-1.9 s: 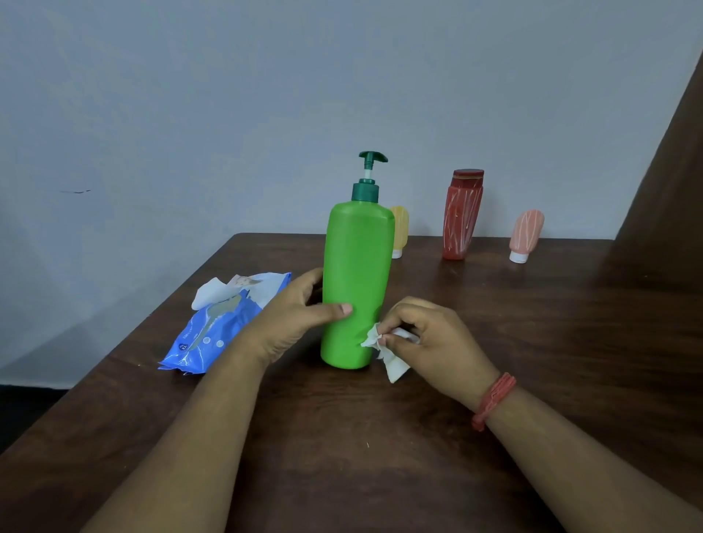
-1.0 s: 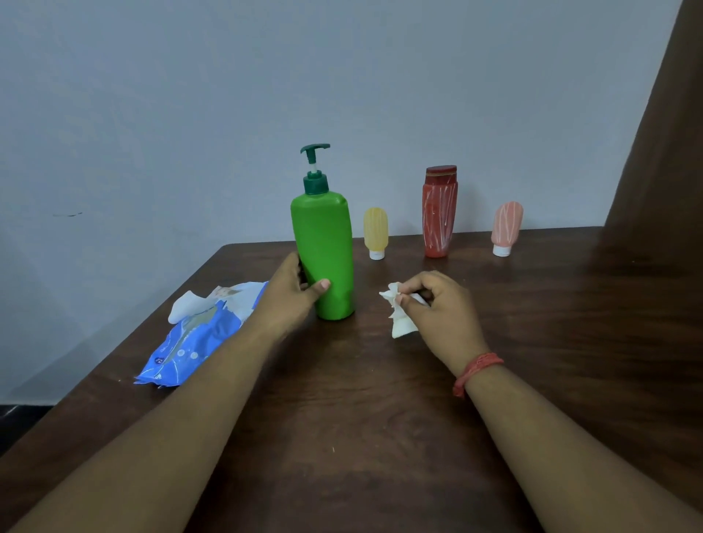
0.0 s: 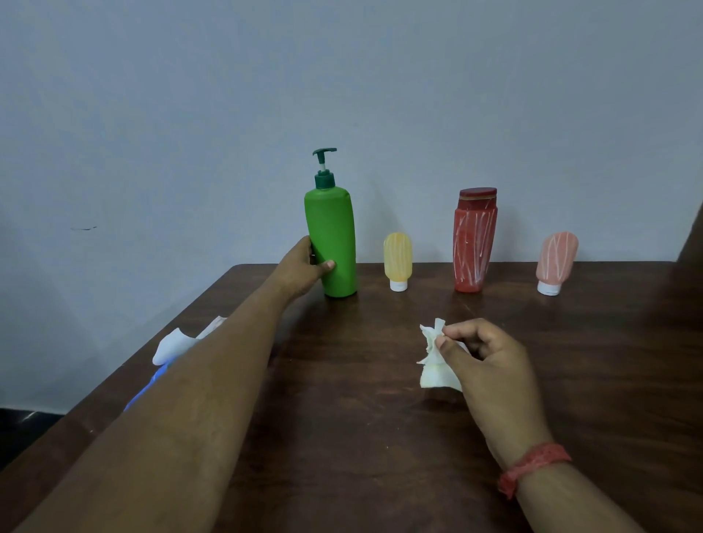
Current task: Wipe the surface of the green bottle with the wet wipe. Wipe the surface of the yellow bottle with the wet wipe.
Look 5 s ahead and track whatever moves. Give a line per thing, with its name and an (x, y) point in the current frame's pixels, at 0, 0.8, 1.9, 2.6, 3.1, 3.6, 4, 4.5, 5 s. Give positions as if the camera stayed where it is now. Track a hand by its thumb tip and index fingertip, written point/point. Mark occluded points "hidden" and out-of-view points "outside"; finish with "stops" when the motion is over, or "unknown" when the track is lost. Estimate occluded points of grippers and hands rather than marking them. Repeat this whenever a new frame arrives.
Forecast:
small yellow bottle with white cap: (398, 259) (398, 259) (376, 342) (361, 335) (380, 336) (382, 350) (376, 346) (386, 343) (383, 344)
white wet wipe: (438, 357) (453, 347) (444, 354) (402, 353) (389, 377) (414, 363) (401, 374) (416, 337) (394, 363)
left hand: (331, 265)/(324, 244) (411, 297)/(391, 278) (405, 372)/(364, 354) (366, 366)/(362, 354) (370, 364)/(373, 354) (376, 381)/(378, 370) stops
right hand: (438, 338)/(439, 339) (458, 327)/(460, 327) (450, 333)/(450, 330) (411, 354)/(400, 332) (391, 375)/(378, 361) (413, 354)/(408, 343) (398, 368)/(390, 357) (427, 347)/(416, 322) (406, 368)/(392, 353)

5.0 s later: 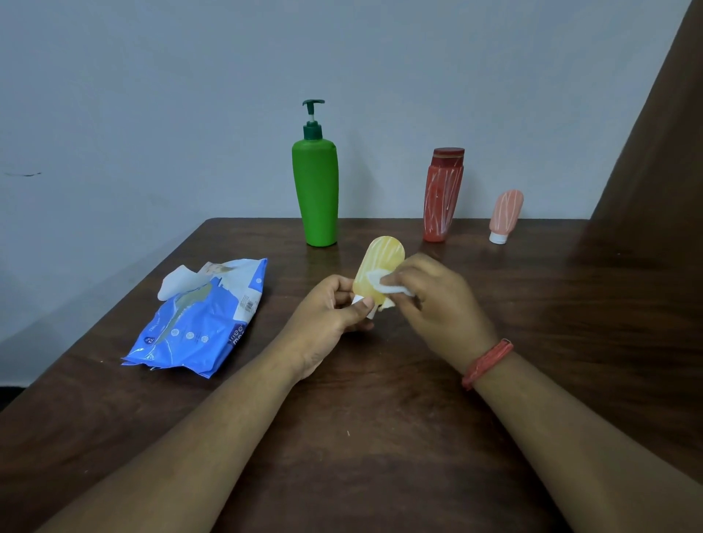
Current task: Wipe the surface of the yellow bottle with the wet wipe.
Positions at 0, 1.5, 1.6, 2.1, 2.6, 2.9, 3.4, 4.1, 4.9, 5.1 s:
small yellow bottle with white cap: (378, 271) (382, 283) (381, 281) (382, 282) (388, 295) (388, 296) (384, 298) (388, 281) (390, 279) (392, 276)
white wet wipe: (386, 287) (398, 271) (392, 275) (383, 289) (399, 275) (404, 275) (370, 297) (394, 277) (416, 255) (424, 251)
left hand: (370, 302)/(367, 294) (374, 309)/(371, 298) (373, 307)/(369, 297) (377, 311)/(368, 301) (386, 321)/(375, 301) (380, 315)/(364, 299) (377, 311)/(364, 299) (377, 295)/(364, 290) (367, 293)/(360, 278) (367, 291)/(360, 276)
right hand: (395, 290)/(384, 279) (408, 279)/(395, 265) (405, 280)/(387, 266) (396, 296)/(378, 283) (410, 282)/(396, 267) (412, 275)/(401, 260) (385, 306)/(370, 297) (405, 285)/(395, 271) (425, 264)/(416, 246) (432, 261)/(426, 243)

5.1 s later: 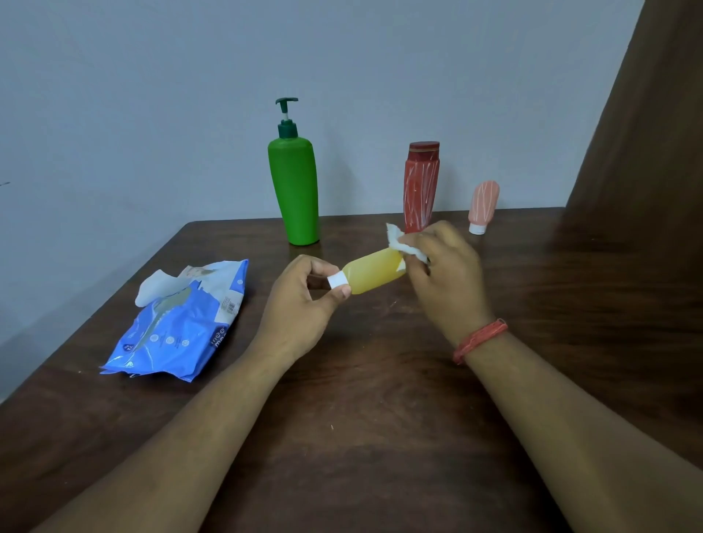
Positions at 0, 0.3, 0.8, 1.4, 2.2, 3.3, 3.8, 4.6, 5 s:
small yellow bottle with white cap: (371, 270) (372, 272) (368, 277) (366, 265) (361, 251) (357, 257) (368, 268) (359, 254) (359, 253)
white wet wipe: (402, 245) (397, 247) (378, 259) (401, 246) (378, 258) (373, 278) (389, 252) (359, 278) (381, 259)
left hand: (347, 287)/(339, 272) (349, 288)/(341, 273) (353, 289)/(346, 273) (341, 282)/(333, 272) (348, 282)/(340, 283) (342, 288)/(330, 283) (353, 296)/(342, 286) stops
right hand: (411, 254)/(403, 236) (402, 260)/(396, 239) (388, 272)/(377, 254) (404, 257)/(396, 242) (388, 266)/(382, 254) (379, 280)/(374, 278) (400, 258)/(390, 248) (367, 285)/(356, 275) (386, 265)/(382, 255)

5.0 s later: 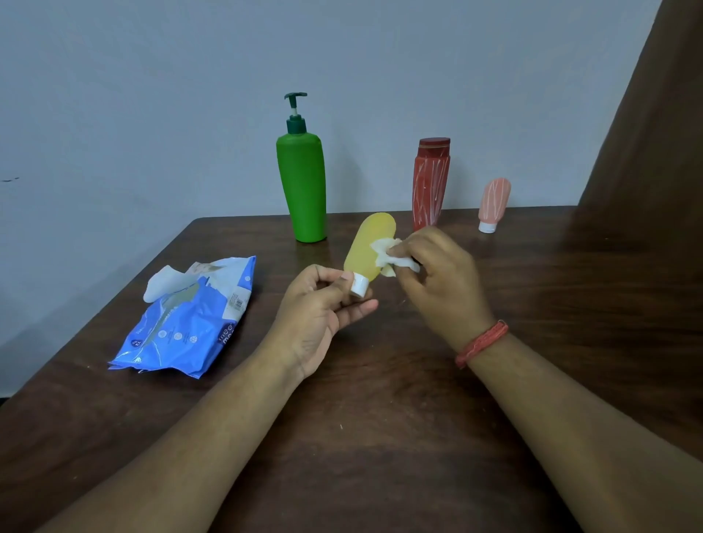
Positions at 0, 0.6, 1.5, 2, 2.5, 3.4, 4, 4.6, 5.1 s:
small yellow bottle with white cap: (369, 251) (373, 261) (362, 257) (364, 251) (373, 256) (375, 266) (375, 261) (380, 268) (377, 263)
white wet wipe: (391, 257) (405, 245) (365, 279) (378, 269) (376, 265) (387, 259) (365, 268) (405, 241) (401, 242)
left hand: (351, 279)/(347, 280) (350, 285)/(347, 285) (343, 276)/(341, 285) (342, 276)/(351, 278) (354, 276)/(371, 288) (352, 276)/(375, 290) (348, 274)/(374, 289) (352, 279)/(376, 293) (353, 276)/(378, 287)
right hand: (396, 262)/(392, 253) (411, 250)/(401, 240) (378, 285)/(364, 274) (384, 272)/(378, 265) (389, 269)/(381, 262) (395, 271)/(387, 262) (380, 283)/(371, 273) (410, 252)/(402, 238) (408, 250)/(403, 242)

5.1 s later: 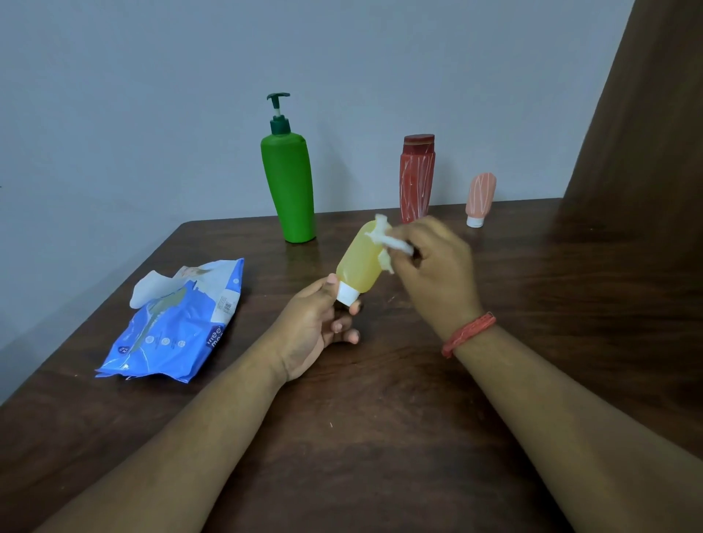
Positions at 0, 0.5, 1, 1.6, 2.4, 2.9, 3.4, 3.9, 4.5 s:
small yellow bottle with white cap: (364, 260) (360, 256) (357, 254) (362, 256) (353, 253) (346, 246) (375, 263) (372, 260) (374, 266)
white wet wipe: (387, 240) (368, 260) (368, 259) (395, 239) (378, 255) (348, 281) (405, 230) (357, 269) (352, 276)
left hand: (340, 274)/(365, 284) (333, 270)/(364, 283) (330, 270)/(362, 279) (336, 272)/(367, 291) (330, 270)/(362, 288) (325, 266)/(356, 280) (348, 275)/(373, 292) stops
right hand: (394, 247)/(388, 239) (375, 269)/(369, 260) (375, 270)/(370, 259) (404, 241)/(396, 238) (380, 260)/(376, 256) (360, 285)/(354, 282) (414, 232)/(404, 220) (375, 273)/(358, 262) (361, 278)/(351, 272)

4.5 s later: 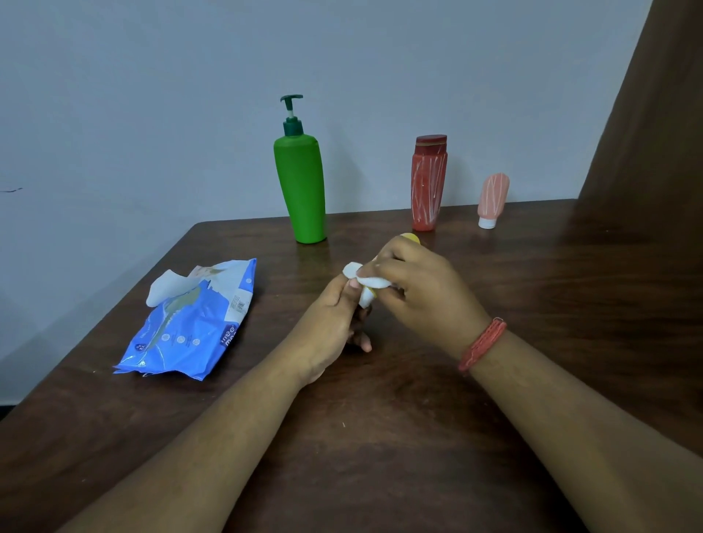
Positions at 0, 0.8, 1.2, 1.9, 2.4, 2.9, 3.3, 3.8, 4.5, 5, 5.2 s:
small yellow bottle with white cap: (387, 267) (365, 244) (359, 243) (365, 251) (370, 255) (367, 258) (371, 258) (381, 260) (382, 257) (368, 287) (368, 256)
white wet wipe: (365, 277) (384, 259) (366, 273) (388, 267) (401, 261) (391, 266) (387, 265) (423, 234) (366, 275) (365, 271) (372, 272)
left hand: (358, 274)/(378, 287) (337, 260)/(369, 272) (334, 261)/(368, 273) (339, 267)/(369, 281) (349, 271)/(377, 288) (363, 276)/(357, 278) (362, 283)/(348, 276) (366, 284)/(358, 280) (352, 269)/(356, 288) (350, 266)/(353, 286) (334, 261)/(344, 279)
right hand: (373, 279)/(363, 273) (390, 264)/(383, 257) (378, 275)/(371, 271) (383, 271)/(390, 269) (396, 256)/(398, 257) (386, 261)/(389, 262) (387, 271)/(386, 267) (421, 235)/(416, 226) (373, 280)/(361, 273) (374, 278)/(358, 265) (381, 279)/(370, 267)

